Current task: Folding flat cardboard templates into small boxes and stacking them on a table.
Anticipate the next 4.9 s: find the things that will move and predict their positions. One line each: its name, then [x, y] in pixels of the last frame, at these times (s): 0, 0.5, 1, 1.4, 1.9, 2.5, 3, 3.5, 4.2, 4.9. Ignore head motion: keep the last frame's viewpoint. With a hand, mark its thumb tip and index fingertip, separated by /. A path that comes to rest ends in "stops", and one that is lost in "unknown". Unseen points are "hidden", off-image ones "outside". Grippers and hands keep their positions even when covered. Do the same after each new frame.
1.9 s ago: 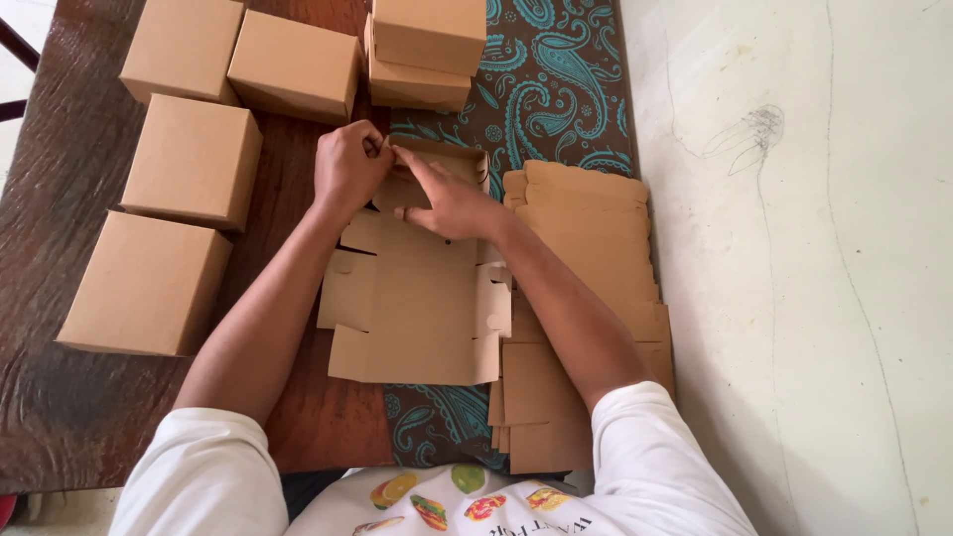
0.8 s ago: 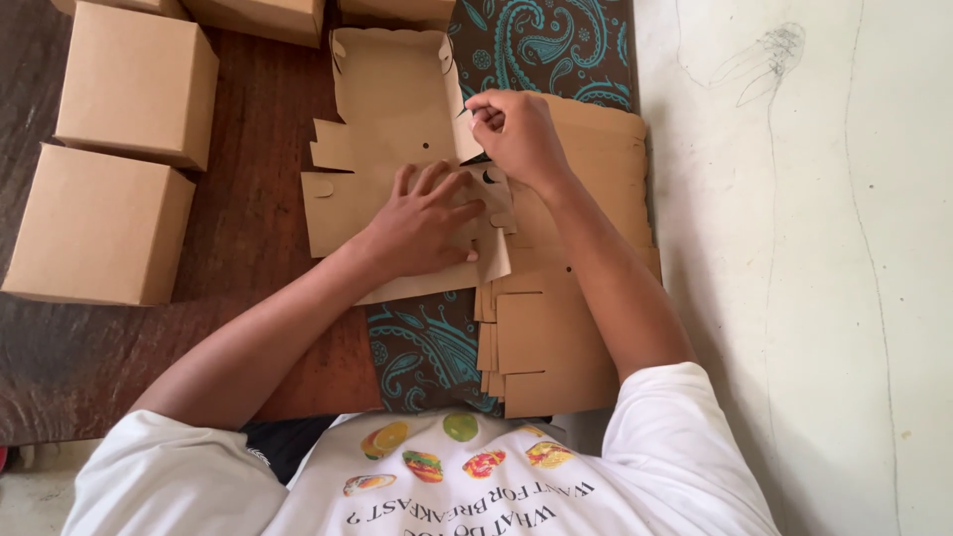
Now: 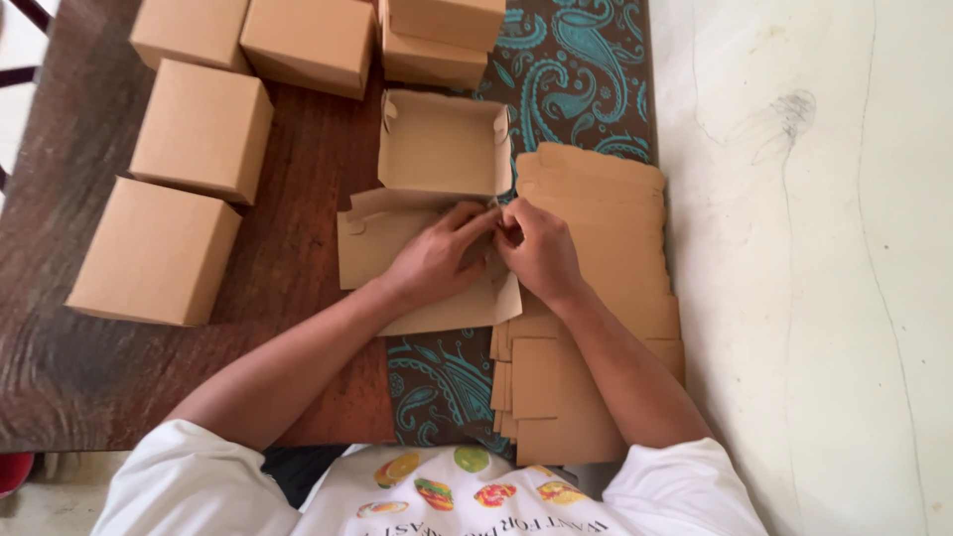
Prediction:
brown cardboard folding box: [436, 208] [440, 209] [448, 212] [448, 214] [450, 213] [450, 214] [456, 216] [451, 218] [456, 215] [458, 211]
left hand: [480, 263]/[503, 212] [485, 261]/[506, 216] [488, 270]/[514, 221] [491, 268]/[515, 223] [491, 270]/[513, 228] [495, 267]/[512, 235] [424, 185]/[416, 176] [411, 221]/[394, 225] [403, 232]/[396, 216] [390, 210]/[388, 181]
right hand: [501, 227]/[513, 228] [532, 206]/[534, 191] [516, 223]/[514, 202] [515, 222]/[513, 204] [512, 224]/[518, 205] [518, 223]/[520, 205] [513, 226]/[519, 205] [502, 223]/[519, 184] [431, 286]/[413, 211] [428, 282]/[401, 207]

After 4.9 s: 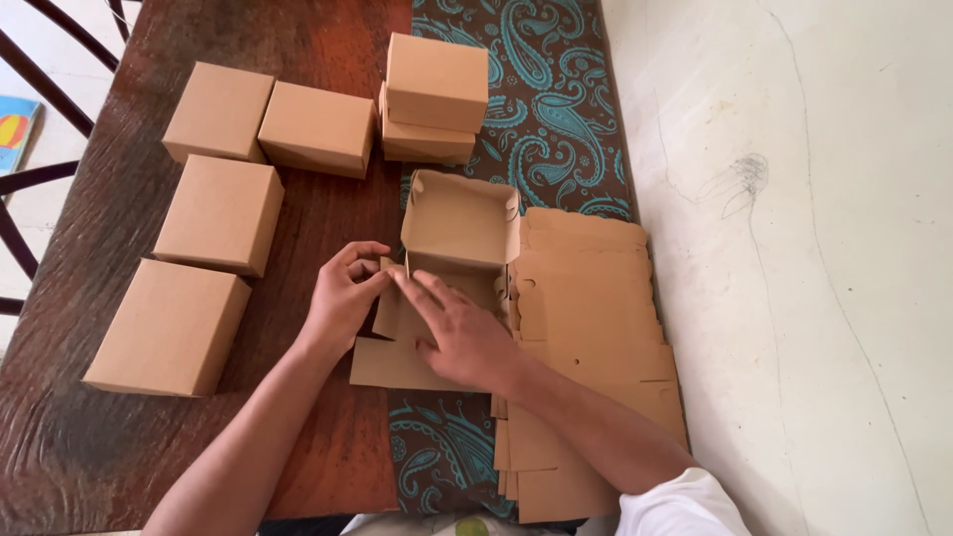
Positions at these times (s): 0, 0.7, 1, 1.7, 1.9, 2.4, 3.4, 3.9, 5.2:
brown cardboard folding box: [451, 274] [452, 278] [454, 278] [453, 282] [456, 281] [445, 269] [439, 227] [448, 233] [456, 235]
left hand: [388, 276]/[386, 250] [400, 272]/[393, 254] [395, 270]/[395, 248] [408, 274]/[404, 275] [413, 276]/[406, 280] [399, 266]/[386, 283] [508, 319]/[489, 316] [502, 310]/[491, 293] [508, 305]/[509, 287]
right hand: [425, 343]/[398, 273] [410, 330]/[403, 277] [412, 324]/[409, 268] [415, 318]/[415, 274] [408, 334]/[408, 291] [485, 303]/[476, 261] [507, 283]/[499, 249] [508, 272]/[505, 255] [513, 292]/[502, 270]

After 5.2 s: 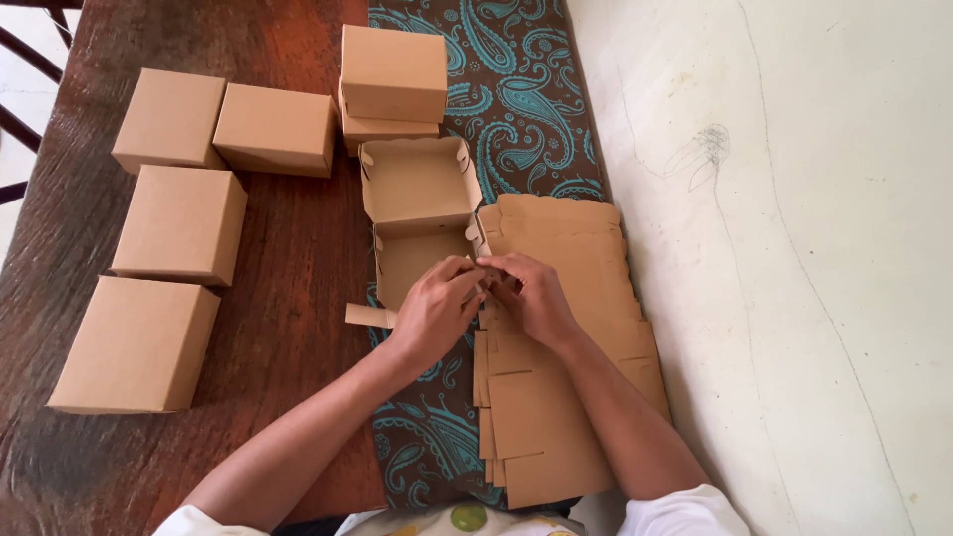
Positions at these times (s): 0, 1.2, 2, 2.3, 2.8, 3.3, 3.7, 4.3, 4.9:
left hand: [482, 296]/[483, 277] [476, 294]/[472, 273] [384, 308]/[366, 316] [369, 296]/[360, 305] [361, 278]/[357, 286] [379, 278]/[378, 282] stops
right hand: [487, 282]/[474, 261] [483, 271]/[481, 270] [407, 334]/[416, 312] [387, 331]/[405, 338] [403, 308]/[416, 326] [389, 299]/[401, 292] [386, 295]/[393, 276] [389, 291]/[391, 267] [397, 286]/[392, 272]

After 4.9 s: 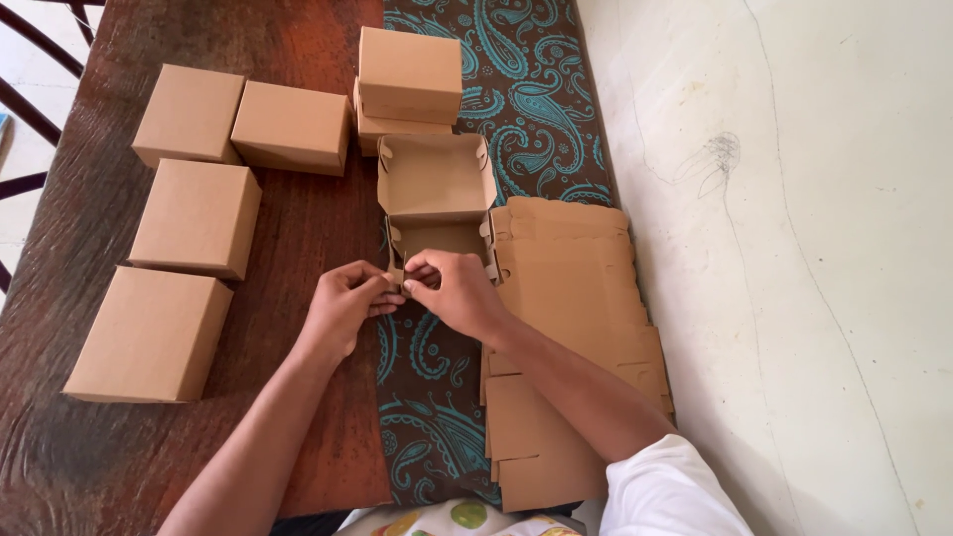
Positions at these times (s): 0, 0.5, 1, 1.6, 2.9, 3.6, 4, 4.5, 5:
brown cardboard folding box: [438, 217] [440, 217] [428, 228] [437, 236] [442, 240] [447, 261] stops
left hand: [392, 278]/[393, 284] [412, 284]/[399, 282] [393, 287]/[378, 298] [389, 294]/[377, 301] [389, 240]/[397, 198] [404, 299]/[405, 243] [394, 301]/[406, 253] stops
right hand: [410, 285]/[405, 271] [410, 283]/[403, 268] [410, 301]/[392, 265] [494, 208]/[510, 168] [491, 241]/[487, 202] [487, 299]/[479, 257] [484, 304]/[471, 271] [491, 304]/[478, 276] [492, 299]/[484, 275]

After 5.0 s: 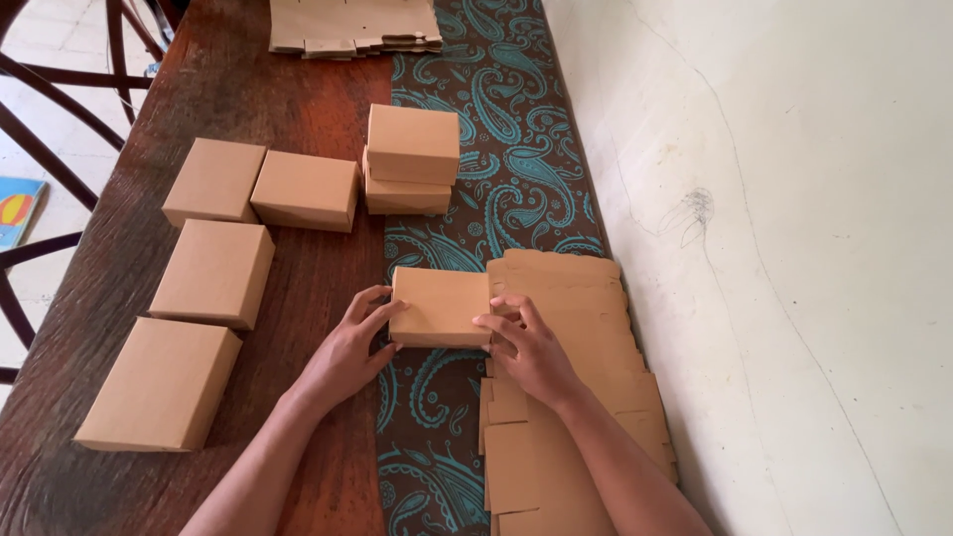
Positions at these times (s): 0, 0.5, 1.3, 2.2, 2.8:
brown cardboard folding box: [441, 308] [441, 306] [440, 295] [314, 167] [310, 163]
left hand: [397, 350]/[404, 308] [412, 350]/[408, 307] [418, 350]/[404, 298] [275, 174]/[289, 141] [285, 197]/[309, 165]
right hand: [486, 346]/[478, 323] [482, 345]/[480, 320] [486, 333]/[485, 302] [514, 305]/[533, 269] [513, 311]/[529, 271]

